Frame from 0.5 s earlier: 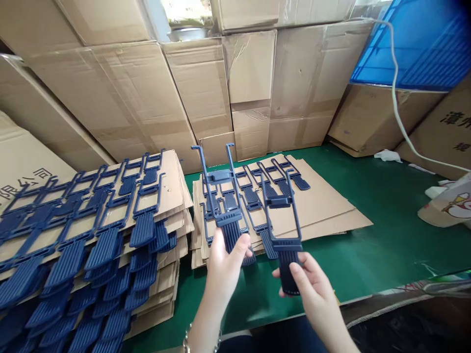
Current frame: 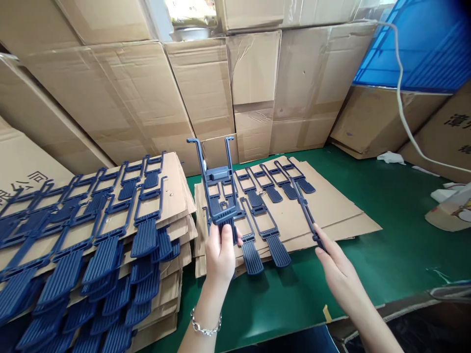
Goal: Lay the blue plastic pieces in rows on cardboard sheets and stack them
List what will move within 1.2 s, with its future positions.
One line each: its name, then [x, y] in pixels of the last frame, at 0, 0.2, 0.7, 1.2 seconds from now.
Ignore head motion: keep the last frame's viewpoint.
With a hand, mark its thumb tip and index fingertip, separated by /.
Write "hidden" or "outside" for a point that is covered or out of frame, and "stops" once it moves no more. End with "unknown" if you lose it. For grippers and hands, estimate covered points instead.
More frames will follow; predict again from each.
blue plastic piece with ribbed paddle: [306, 213] [300, 227] [293, 227] [291, 225]
blue plastic piece with ribbed paddle: [222, 204] [221, 209] [227, 212] [273, 243]
left hand: [227, 225]/[233, 229] [221, 231]/[232, 233] [225, 233]/[236, 228] [266, 257]/[280, 264]
right hand: [315, 246]/[312, 227] [307, 242]/[305, 225] [296, 240]/[295, 226] [299, 260]/[288, 243]

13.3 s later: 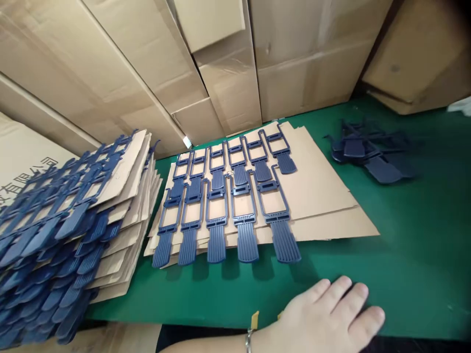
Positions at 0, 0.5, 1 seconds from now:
left hand: [364, 339]/[378, 312] [347, 333]/[366, 310] [350, 333]/[367, 310]

